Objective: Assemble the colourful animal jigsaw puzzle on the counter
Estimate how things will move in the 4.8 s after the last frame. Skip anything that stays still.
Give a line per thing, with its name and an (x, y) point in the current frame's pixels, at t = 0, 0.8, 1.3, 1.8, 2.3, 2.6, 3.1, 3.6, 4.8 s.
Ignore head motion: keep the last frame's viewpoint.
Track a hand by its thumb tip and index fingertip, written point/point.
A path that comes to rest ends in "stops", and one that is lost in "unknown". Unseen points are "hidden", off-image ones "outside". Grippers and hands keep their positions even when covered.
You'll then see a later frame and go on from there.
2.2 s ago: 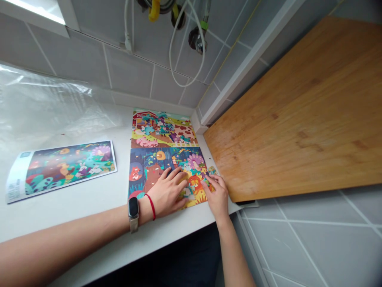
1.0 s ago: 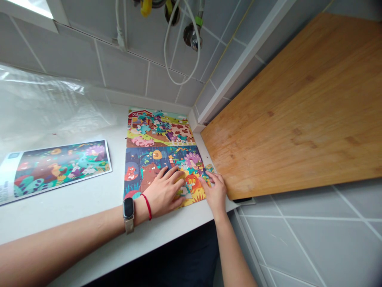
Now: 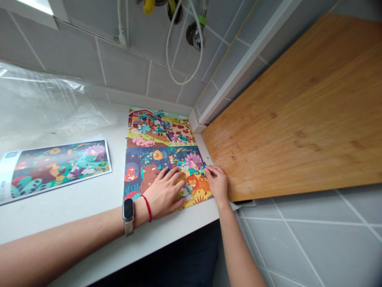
dark purple edge puzzle piece: (204, 171) (208, 168) (207, 182) (205, 182) (205, 180) stops
left hand: (184, 198)/(185, 187) (184, 198)/(185, 186) (184, 198)/(185, 187) (184, 199)/(184, 189) (182, 198)/(186, 191) (181, 198)/(184, 195) (184, 202)/(186, 195) (179, 181)/(180, 179) (141, 138)/(140, 129)
right hand: (206, 169)/(203, 168) (210, 169)/(210, 162) (211, 180)/(208, 177) (208, 182)/(205, 179) (207, 182)/(204, 178) (204, 185)/(199, 181) (205, 183)/(203, 177) (209, 184)/(205, 180) (210, 184)/(205, 181)

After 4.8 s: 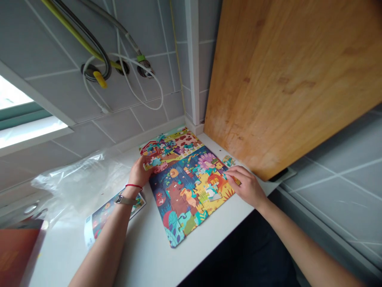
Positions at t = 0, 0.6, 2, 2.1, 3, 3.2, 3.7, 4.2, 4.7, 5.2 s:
plain teal puzzle piece: (153, 158) (156, 162) (197, 172) (199, 173) (196, 179) (197, 181) (200, 186) (198, 186) hidden hidden
white, teal and orange puzzle piece: (213, 192) (213, 192) (213, 192) (213, 192) (213, 192) (213, 193) (222, 194) stops
left hand: (155, 166)/(152, 160) (156, 161)/(151, 163) (196, 179)/(193, 178) (196, 181)/(194, 179) (195, 186)/(191, 186) (195, 187)/(190, 187) (193, 189)/(195, 191) (183, 184)/(185, 180) (200, 193)/(198, 183) (211, 202)/(210, 195)
right hand: (229, 176)/(223, 175) (228, 176)/(223, 175) (226, 177)/(223, 176) (225, 177)/(222, 176) (214, 192)/(207, 186) (209, 197)/(204, 189) (219, 198)/(209, 187) (206, 191)/(197, 180) (224, 199)/(215, 186) (224, 197)/(215, 186)

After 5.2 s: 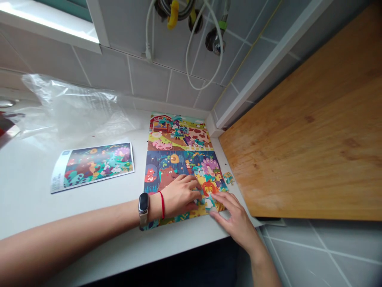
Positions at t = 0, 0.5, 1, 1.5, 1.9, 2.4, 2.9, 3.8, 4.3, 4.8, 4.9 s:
blue leaf-patterned puzzle piece: hidden hidden hidden hidden hidden (198, 130) (198, 130) (207, 185) (194, 195) (198, 198) (199, 198)
left hand: (198, 207)/(199, 200) (201, 211)/(202, 203) (201, 211)/(201, 202) (200, 209)/(199, 202) (200, 209)/(199, 202) (200, 209)/(200, 202) (200, 209)/(199, 202) (183, 168)/(187, 171) (181, 172)/(189, 176) (187, 175)/(189, 176) (187, 175)/(189, 176)
right hand: (213, 209)/(210, 195) (207, 158)/(204, 152) (180, 131)/(179, 127) (193, 128)/(188, 126) (201, 128)/(194, 124) (195, 134)/(194, 128) (192, 131)/(198, 128) (205, 186)/(210, 191) (197, 190)/(200, 197) (197, 201)/(199, 190) (198, 204)/(200, 189)

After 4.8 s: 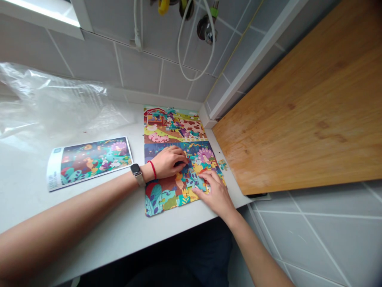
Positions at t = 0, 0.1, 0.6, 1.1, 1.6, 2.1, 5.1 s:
right hand: (196, 186)/(198, 177) (197, 188)/(198, 176) (204, 185)/(204, 176) (200, 187)/(191, 177) (197, 193)/(193, 183) (196, 195)/(192, 184) (201, 187)/(197, 184)

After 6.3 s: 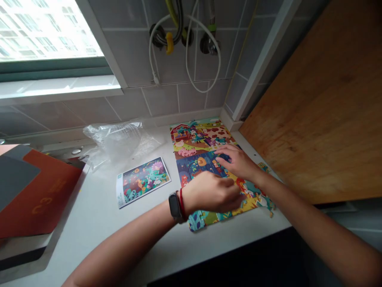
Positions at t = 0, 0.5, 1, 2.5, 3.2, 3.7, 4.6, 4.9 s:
teal elephant puzzle piece: (192, 124) (191, 123) (190, 121) (181, 136) (194, 140) (217, 157) (225, 154) (224, 159)
left hand: (241, 197)/(227, 197) (203, 159)/(198, 166) (202, 159)/(198, 164) (202, 159)/(199, 164) (202, 159)/(199, 164) (211, 170)/(210, 164) (216, 175)/(212, 174) (218, 183)/(214, 185)
right hand: (218, 157)/(213, 155) (187, 128)/(194, 126) (186, 126)/(190, 120) (183, 141)/(185, 135) (193, 140)/(201, 135) (216, 154)/(220, 154) (220, 155)/(224, 151) (221, 156)/(221, 153)

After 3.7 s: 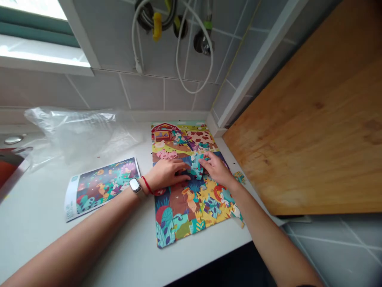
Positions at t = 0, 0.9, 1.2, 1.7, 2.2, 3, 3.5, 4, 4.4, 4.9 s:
teal elephant puzzle piece: (197, 163) (205, 161) (204, 166) (204, 166) (203, 165) (201, 165) (203, 162) (208, 160) (195, 175) (194, 177)
left hand: (189, 177)/(189, 169) (194, 182)/(191, 180) (196, 191)/(190, 193) (202, 200)/(202, 179) (196, 193)/(200, 182) (187, 175)/(197, 178) (200, 188)/(200, 187) (201, 191)/(198, 188) (196, 183)/(181, 182) (186, 164)/(189, 170)
right hand: (197, 159)/(201, 160) (201, 161)/(205, 157) (202, 162)/(202, 159) (204, 162)/(203, 160) (204, 163)/(203, 160) (203, 163)/(202, 160) (206, 159)/(206, 157) (212, 155)/(212, 155) (195, 170)/(197, 172) (227, 147)/(226, 150)

